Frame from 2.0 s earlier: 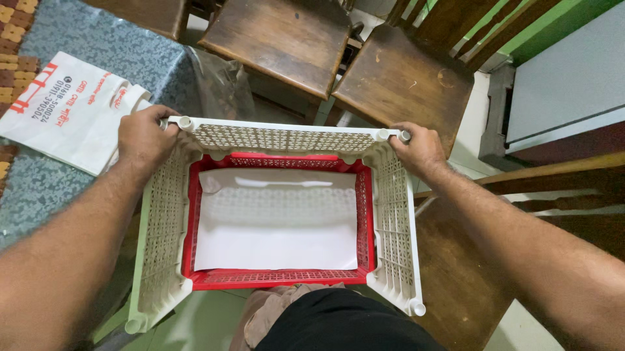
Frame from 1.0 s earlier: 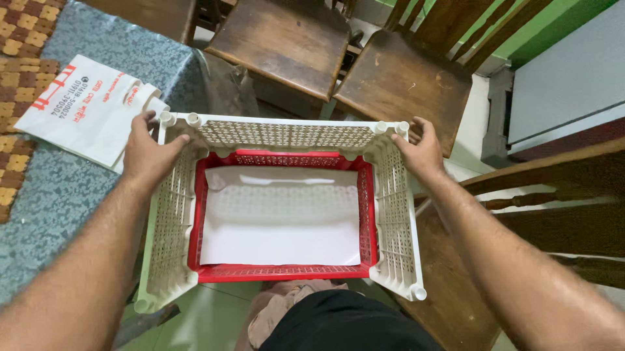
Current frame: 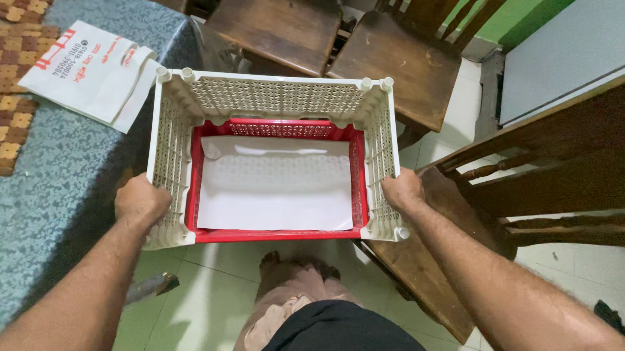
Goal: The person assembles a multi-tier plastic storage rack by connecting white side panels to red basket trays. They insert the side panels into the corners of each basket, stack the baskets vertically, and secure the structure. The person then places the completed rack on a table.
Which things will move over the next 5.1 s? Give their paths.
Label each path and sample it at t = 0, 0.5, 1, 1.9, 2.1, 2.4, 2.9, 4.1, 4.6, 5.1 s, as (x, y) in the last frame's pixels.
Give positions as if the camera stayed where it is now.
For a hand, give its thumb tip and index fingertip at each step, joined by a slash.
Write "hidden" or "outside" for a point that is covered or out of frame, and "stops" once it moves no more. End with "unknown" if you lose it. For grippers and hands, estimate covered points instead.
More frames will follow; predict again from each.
red and white multi-tier plastic rack: (276, 171) (279, 172) (283, 177) (266, 236) stops
left hand: (164, 191)/(161, 182) (166, 189)/(164, 181) (164, 207)/(122, 189) (38, 318)/(52, 304) outside outside outside outside outside outside
right hand: (387, 174)/(389, 171) (386, 176)/(389, 172) (382, 170)/(405, 155) (241, 225)/(251, 214) (161, 253)/(177, 241) (14, 285)/(48, 271) outside outside outside (81, 279)/(104, 262)

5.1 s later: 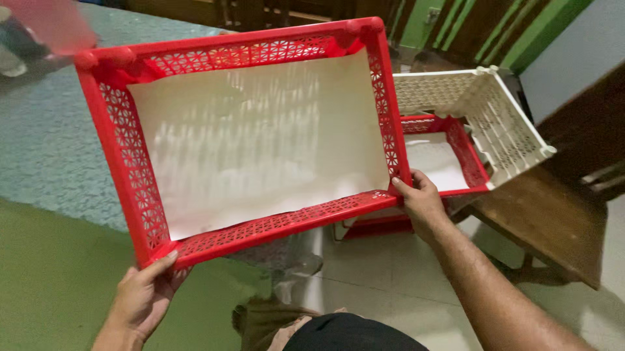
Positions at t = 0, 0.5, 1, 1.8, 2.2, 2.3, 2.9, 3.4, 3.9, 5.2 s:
red plastic basket tray with white liner: (254, 146) (418, 121) (461, 124) (490, 112) (455, 108) (452, 106) (459, 111) (463, 110) (449, 122) (448, 119)
left hand: (169, 253)/(173, 244) (341, 189)/(333, 173) (390, 166)/(383, 160) (448, 158)/(436, 156) (410, 155)/(401, 155) (408, 145)/(397, 146) (411, 134)/(397, 135) (408, 150)/(398, 146) (399, 156)/(387, 153) (433, 151)/(402, 130)
right hand: (395, 177)/(396, 172) (547, 198)/(546, 192) (593, 178)/(584, 175) (622, 138)/(612, 138) (581, 124)/(573, 126) (574, 123)/(569, 125) (572, 137)/(568, 141) (586, 129)/(580, 131) (561, 152)/(552, 154) (575, 156)/(569, 137)

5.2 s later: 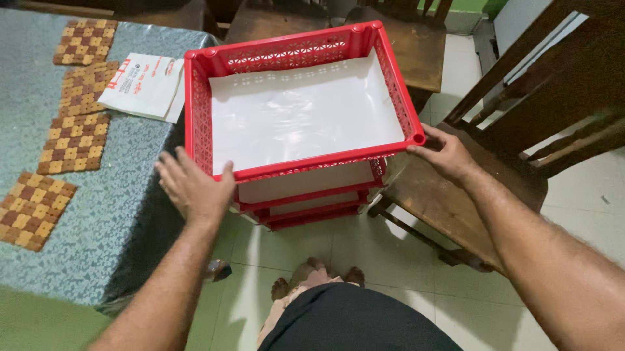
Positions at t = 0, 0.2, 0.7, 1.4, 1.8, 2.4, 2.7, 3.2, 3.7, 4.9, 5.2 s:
red plastic basket tray with white liner: (298, 107) (305, 106) (311, 94) (294, 100) (270, 99) (251, 97) (253, 98) (252, 99) (266, 100) (257, 138) (273, 135)
red and white multi-tier plastic rack: (311, 195) (311, 195) (311, 195) (311, 195) (311, 195) (311, 195) (311, 195) (311, 195) (311, 195) (271, 224) (295, 222)
left hand: (229, 165)/(173, 147) (330, 169)/(311, 136) (411, 142)/(418, 135) (240, 173)/(196, 165) (202, 185)/(187, 168) (210, 177)/(201, 166) (202, 179)/(205, 167) (202, 170)/(197, 162) (206, 161)/(202, 163) (168, 183)/(141, 197) (269, 188)/(228, 196)
right hand: (409, 151)/(413, 125) (413, 155)/(417, 132) (434, 135)/(422, 136) (357, 132)/(361, 137) (212, 174)/(219, 162) (198, 171)/(205, 156) (204, 177)/(207, 163) (203, 178)/(208, 171) (247, 154)/(252, 149) (361, 154)/(380, 142) (373, 88)/(388, 58)

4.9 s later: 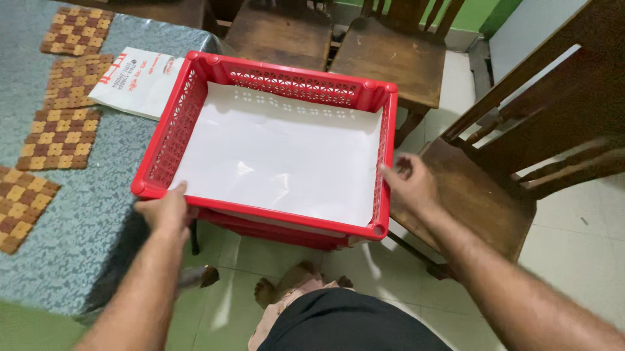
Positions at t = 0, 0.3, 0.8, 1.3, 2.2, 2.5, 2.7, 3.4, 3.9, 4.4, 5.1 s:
red plastic basket tray with white liner: (275, 144) (292, 142) (309, 139) (289, 134) (308, 138) (328, 137) (319, 128) (312, 127) (308, 110) (279, 125) (318, 129)
red and white multi-tier plastic rack: (278, 232) (298, 232) (296, 232) (307, 236) (356, 229) (351, 245) (311, 246) (338, 160) (335, 158) (316, 171) (333, 201)
left hand: (183, 183)/(151, 196) (287, 196)/(243, 201) (282, 185)/(255, 174) (227, 133)/(218, 126) (384, 212)/(394, 199) (371, 229)/(387, 217) (331, 222)/(347, 219) (355, 221)/(338, 189) (345, 196)/(334, 177) (342, 171)/(328, 158) (326, 200)/(327, 186)
right hand: (382, 169)/(400, 158) (395, 104)/(411, 76) (421, 126)/(433, 108) (392, 180)/(405, 167) (408, 198)/(401, 194) (404, 222)/(403, 214) (368, 235)/(373, 223) (352, 208)/(345, 202) (383, 205)/(377, 208) (395, 198)/(391, 201) (433, 112)/(421, 115)

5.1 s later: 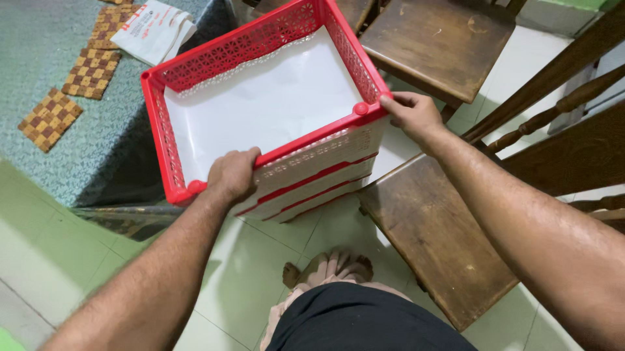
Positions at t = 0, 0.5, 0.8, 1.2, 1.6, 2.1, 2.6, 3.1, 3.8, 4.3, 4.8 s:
red plastic basket tray with white liner: (264, 102) (260, 97) (261, 100) (267, 101) (253, 100) (241, 90) (241, 90) (241, 90) (241, 90) (241, 90) (236, 102)
red and white multi-tier plastic rack: (312, 180) (330, 171) (330, 180) (312, 186) (299, 184) (272, 198) stops
left hand: (252, 176)/(258, 161) (330, 129)/(331, 126) (332, 134)/(331, 130) (241, 154)/(226, 138) (162, 185)/(167, 186) (133, 201)/(160, 195) (88, 206)/(151, 201) (93, 203)/(155, 201) (106, 200)/(152, 196) (111, 195)/(153, 196) (158, 171)/(154, 183)
right hand: (385, 95)/(383, 98) (383, 94)/(381, 108) (382, 100)/(381, 111) (381, 102)/(387, 100) (362, 101)/(387, 85) (98, 166)/(119, 186) (70, 174)/(88, 185) (81, 194)/(92, 202) (94, 208)/(103, 221) (99, 186)/(108, 200) (193, 159)/(242, 187)

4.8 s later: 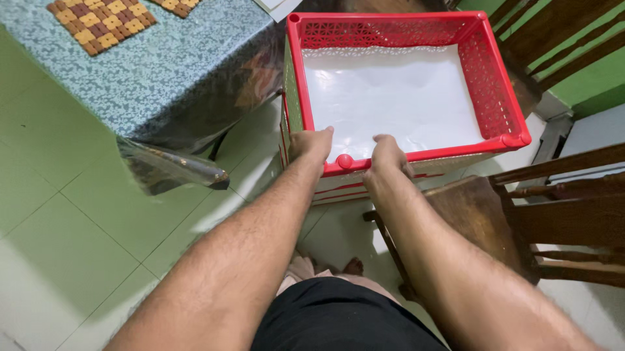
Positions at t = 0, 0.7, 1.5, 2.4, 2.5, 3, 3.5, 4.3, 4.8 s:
red plastic basket tray with white liner: (400, 93) (396, 95) (400, 98) (406, 95) (406, 92) (410, 95) (409, 98) stops
red and white multi-tier plastic rack: (344, 187) (336, 189) (377, 195) (398, 187) (397, 186) (396, 186) (391, 188) stops
left hand: (332, 129)/(305, 137) (319, 135)/(309, 129) (454, 187)/(443, 145) (450, 168)/(449, 162) (451, 168)/(447, 162) (454, 168)/(450, 163) (452, 170)/(449, 164) stops
right hand: (381, 131)/(404, 172) (379, 143)/(387, 168) (597, 124)/(592, 152) (559, 124)/(554, 135) (541, 132)/(539, 145) (533, 143)/(535, 157) (532, 147)/(538, 156) (563, 137)/(563, 146) (545, 145)/(550, 153)

